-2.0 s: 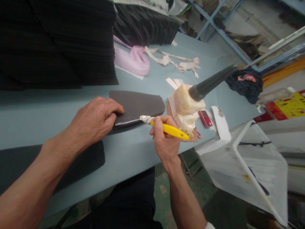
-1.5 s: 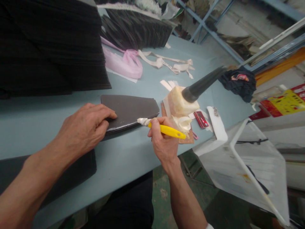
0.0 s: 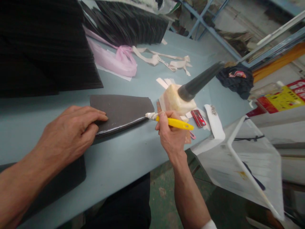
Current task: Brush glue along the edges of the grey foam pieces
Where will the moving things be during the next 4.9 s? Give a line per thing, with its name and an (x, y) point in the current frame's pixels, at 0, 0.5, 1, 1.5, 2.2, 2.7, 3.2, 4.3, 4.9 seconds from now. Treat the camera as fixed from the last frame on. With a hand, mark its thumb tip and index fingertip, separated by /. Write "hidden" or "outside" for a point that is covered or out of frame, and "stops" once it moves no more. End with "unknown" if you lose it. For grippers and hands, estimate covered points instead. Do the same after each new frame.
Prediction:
yellow-handled glue brush: (170, 122) (176, 120) (172, 123) (173, 121) (155, 133) (141, 138) (121, 154) (143, 131) (165, 124)
right hand: (163, 112)/(161, 120) (165, 112)/(166, 116) (161, 118)/(160, 120) (161, 117)/(160, 119) (143, 128)/(141, 131) (127, 133)/(127, 136) (104, 149)/(103, 153) (127, 121)/(133, 130) (153, 113)/(156, 122)

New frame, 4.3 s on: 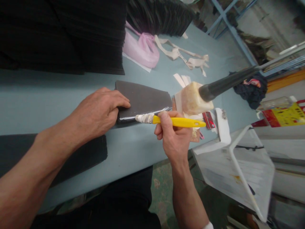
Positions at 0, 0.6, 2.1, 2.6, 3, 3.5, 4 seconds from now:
yellow-handled glue brush: (171, 121) (188, 118) (196, 113) (192, 108) (200, 108) (204, 107) (197, 88)
left hand: (116, 110)/(131, 109) (118, 107)/(131, 107) (119, 106)/(126, 104) (118, 107)/(127, 105) (119, 108)/(128, 106) (120, 109)/(127, 107) (130, 108)/(130, 108)
right hand: (158, 109)/(158, 119) (179, 105)/(177, 115) (189, 103)/(185, 110) (184, 100)/(180, 109) (190, 100)/(187, 108) (193, 96)/(192, 105) (193, 76)/(186, 87)

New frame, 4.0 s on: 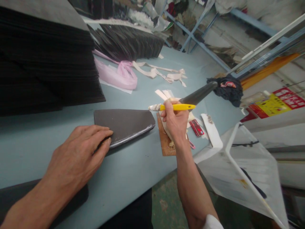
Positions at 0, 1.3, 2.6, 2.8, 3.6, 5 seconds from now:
yellow-handled glue brush: (172, 107) (155, 110) (111, 108) (102, 109) (116, 100) (129, 97)
right hand: (165, 98)/(163, 107) (146, 104)/(146, 110) (95, 105)/(101, 111) (83, 103)/(92, 111) (97, 93)/(110, 107) (118, 94)/(121, 104)

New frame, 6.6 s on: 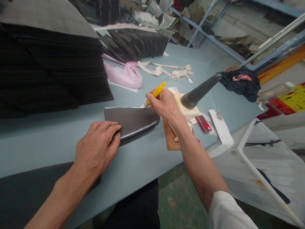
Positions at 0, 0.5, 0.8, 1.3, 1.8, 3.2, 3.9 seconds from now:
yellow-handled glue brush: (153, 95) (160, 97) (165, 98) (161, 95) (167, 110) (168, 154) (174, 163)
tapered grey foam piece: (130, 121) (130, 121) (130, 121) (130, 121) (130, 121) (132, 116) (133, 112)
left hand: (118, 133)/(121, 127) (118, 133)/(121, 128) (118, 132)/(120, 127) (118, 133)/(121, 128) (121, 139)/(120, 129) (116, 136)/(119, 127) (112, 128)/(115, 125)

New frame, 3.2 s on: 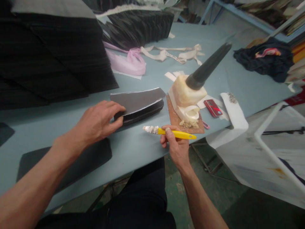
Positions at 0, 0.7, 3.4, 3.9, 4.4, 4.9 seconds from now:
yellow-handled glue brush: (170, 133) (175, 140) hidden (80, 156) (96, 143) (96, 142)
tapered grey foam piece: (136, 102) (137, 98) outside outside (46, 154) (63, 153)
left hand: (121, 118)/(124, 112) (117, 112)/(120, 109) outside outside outside (10, 184)/(14, 175)
right hand: (166, 127)/(161, 130) (174, 136)/(166, 138) outside (57, 161)/(65, 161) (82, 151)/(90, 149) (87, 150)/(93, 146)

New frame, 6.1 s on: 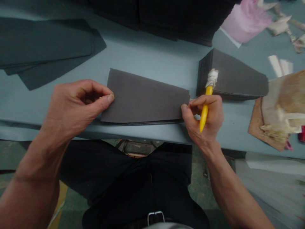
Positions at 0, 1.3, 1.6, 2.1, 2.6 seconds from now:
left hand: (113, 98)/(112, 98) (113, 101)/(113, 101) (114, 99)/(113, 101) (115, 98)/(112, 102) (125, 101)/(114, 99)

